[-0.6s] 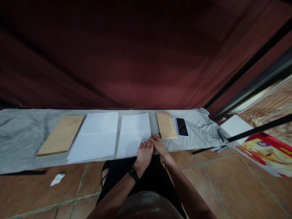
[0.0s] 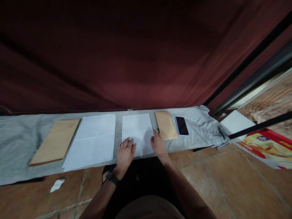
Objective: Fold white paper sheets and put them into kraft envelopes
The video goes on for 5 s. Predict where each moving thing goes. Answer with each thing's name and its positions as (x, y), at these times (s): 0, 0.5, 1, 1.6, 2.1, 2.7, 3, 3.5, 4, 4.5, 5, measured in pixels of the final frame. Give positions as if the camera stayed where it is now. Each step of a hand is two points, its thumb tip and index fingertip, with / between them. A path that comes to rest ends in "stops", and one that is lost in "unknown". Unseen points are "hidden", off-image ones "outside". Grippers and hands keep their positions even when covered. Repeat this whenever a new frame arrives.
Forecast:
left hand: (134, 145)/(133, 140) (138, 126)/(137, 121) (133, 124)/(130, 118) (131, 123)/(128, 117) (136, 139)/(134, 131) (139, 147)/(138, 138) (140, 155)/(141, 145) (138, 153)/(141, 144) (137, 153)/(136, 141) (138, 153)/(138, 142) (136, 157)/(135, 145)
right hand: (153, 138)/(152, 131) (139, 129)/(140, 123) (140, 121)/(142, 116) (141, 119)/(144, 114) (138, 139)/(139, 131) (145, 144)/(145, 135) (143, 149)/(142, 140) (142, 146)/(142, 138) (142, 147)/(143, 138) (142, 152)/(143, 142) (148, 154)/(148, 144)

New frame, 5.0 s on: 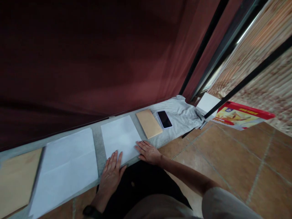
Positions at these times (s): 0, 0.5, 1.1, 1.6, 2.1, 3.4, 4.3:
white paper sheet: (121, 138) (121, 139) (122, 139) (122, 142) (121, 147) (121, 144) (121, 143)
left hand: (125, 167)/(122, 155) (131, 142)/(130, 135) (123, 166)/(123, 154) (117, 169)/(123, 162) (106, 167)/(108, 166) (107, 153)/(107, 157) (106, 149)/(105, 151)
right hand: (138, 158)/(135, 148) (134, 161)/(131, 150) (135, 159)/(132, 149) (142, 155)/(135, 153) (141, 146)/(141, 148) (137, 137)/(138, 138) (134, 133)/(136, 131)

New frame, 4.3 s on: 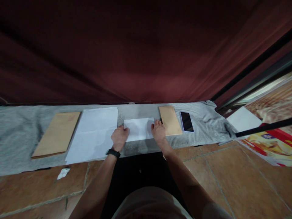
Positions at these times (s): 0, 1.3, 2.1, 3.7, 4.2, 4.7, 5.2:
white paper sheet: (139, 129) (140, 129) (139, 129) (139, 129) (138, 128) (142, 124) (140, 130)
left hand: (126, 129)/(124, 131) (138, 132)/(138, 124) (138, 130)/(134, 122) (132, 133)/(125, 127) unknown
right hand: (154, 125)/(155, 123) (136, 126)/(136, 121) (145, 125)/(149, 118) (146, 129)/(150, 121) (146, 128)/(150, 121) unknown

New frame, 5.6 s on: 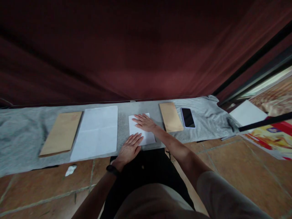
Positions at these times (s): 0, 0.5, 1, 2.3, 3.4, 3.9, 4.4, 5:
left hand: (141, 147)/(144, 138) (139, 137)/(140, 130) (138, 134)/(132, 125) (135, 112)/(132, 114) (141, 137)/(145, 132) (146, 123)/(147, 117) (138, 148)/(141, 138) (135, 142)/(136, 139)
right hand: (137, 126)/(133, 120) (140, 130)/(139, 124) (145, 134)/(147, 125) (149, 118)/(149, 116) (153, 144)/(148, 139) (153, 146)/(147, 139) (153, 144)/(148, 140) (154, 138)/(152, 136)

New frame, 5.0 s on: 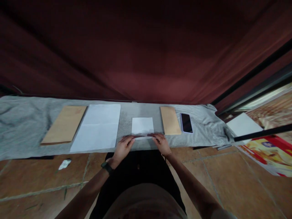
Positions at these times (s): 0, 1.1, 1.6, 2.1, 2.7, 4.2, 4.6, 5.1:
left hand: (134, 140)/(135, 138) (134, 128)/(133, 127) (134, 124)/(134, 124) (134, 121)/(133, 121) (134, 121)/(134, 121) (138, 129)/(140, 121) (141, 128)/(138, 120) unknown
right hand: (152, 138)/(150, 137) (152, 128)/(153, 123) (152, 125)/(153, 120) (151, 122)/(153, 118) (140, 127)/(141, 121) (137, 125)/(137, 119) (144, 125)/(147, 118) (145, 125)/(149, 118)

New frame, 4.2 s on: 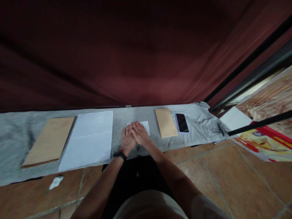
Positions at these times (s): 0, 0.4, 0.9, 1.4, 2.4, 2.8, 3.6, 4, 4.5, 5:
right hand: (132, 131)/(132, 124) (140, 130)/(143, 123) (141, 130)/(144, 122) (139, 131)/(142, 122) (150, 132)/(148, 129) (140, 135)/(140, 128) (146, 135)/(145, 128) (149, 137)/(145, 133) (148, 136)/(146, 133) (140, 136)/(139, 129)

